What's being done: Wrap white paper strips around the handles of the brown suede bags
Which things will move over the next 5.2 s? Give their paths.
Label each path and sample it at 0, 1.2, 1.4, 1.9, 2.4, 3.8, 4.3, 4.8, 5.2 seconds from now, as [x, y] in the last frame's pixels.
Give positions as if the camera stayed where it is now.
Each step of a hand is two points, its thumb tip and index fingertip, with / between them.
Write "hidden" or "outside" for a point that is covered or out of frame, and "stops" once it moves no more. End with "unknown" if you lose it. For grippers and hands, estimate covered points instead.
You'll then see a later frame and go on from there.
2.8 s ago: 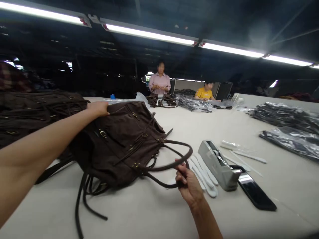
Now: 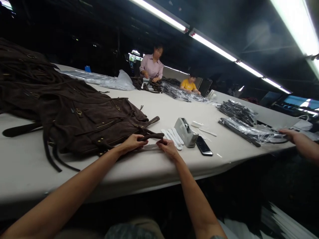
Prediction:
brown suede bag: [95, 127] [99, 123] [103, 121] [110, 125] [116, 122] [114, 115] [92, 120] [88, 116] [100, 119]
white paper strip: hidden hidden hidden hidden hidden hidden [164, 156] [153, 143] [153, 156]
left hand: [150, 143]/[147, 143] [154, 143]/[155, 143] [155, 142]/[155, 143] [154, 144]/[153, 144] [151, 142]/[149, 145] [154, 138]/[156, 143] [151, 132]/[150, 135] [149, 151]/[147, 157] [152, 155]/[152, 155]
right hand: [158, 145]/[157, 145] [153, 142]/[152, 142] [153, 143]/[152, 142] [152, 143]/[151, 142] [169, 140]/[167, 138] unknown

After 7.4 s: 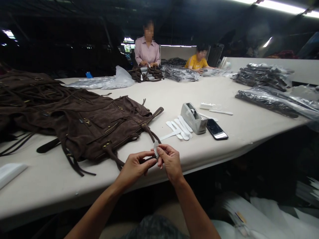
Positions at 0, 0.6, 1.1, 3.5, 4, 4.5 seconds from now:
brown suede bag: [102, 128] [102, 127] [103, 126] [88, 129] stops
white paper strip: [157, 150] [161, 151] [163, 150] [160, 141] [141, 134] [143, 136]
left hand: [157, 160]/[157, 154] [161, 156]/[161, 153] [161, 160]/[162, 157] [164, 145]/[170, 140] [144, 121]/[143, 125] [147, 125]/[147, 125]
right hand: [158, 147]/[156, 148] [161, 149]/[162, 150] [166, 147]/[167, 148] [162, 147]/[158, 149] [178, 132]/[185, 127] [175, 135]/[179, 132]

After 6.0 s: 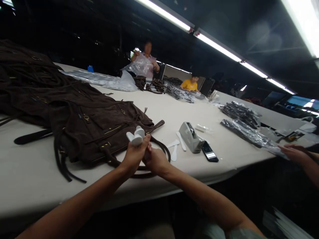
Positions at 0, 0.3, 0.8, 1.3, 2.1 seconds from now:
bunch of white paper strips: [137, 137] [139, 139] [149, 236] [141, 154] [143, 214]
left hand: [152, 138]/[147, 145] [147, 128]/[142, 133] outside/[147, 212] [153, 146]/[147, 153] [119, 179]/[137, 174]
right hand: [144, 158]/[145, 155] [152, 139]/[152, 141] unknown

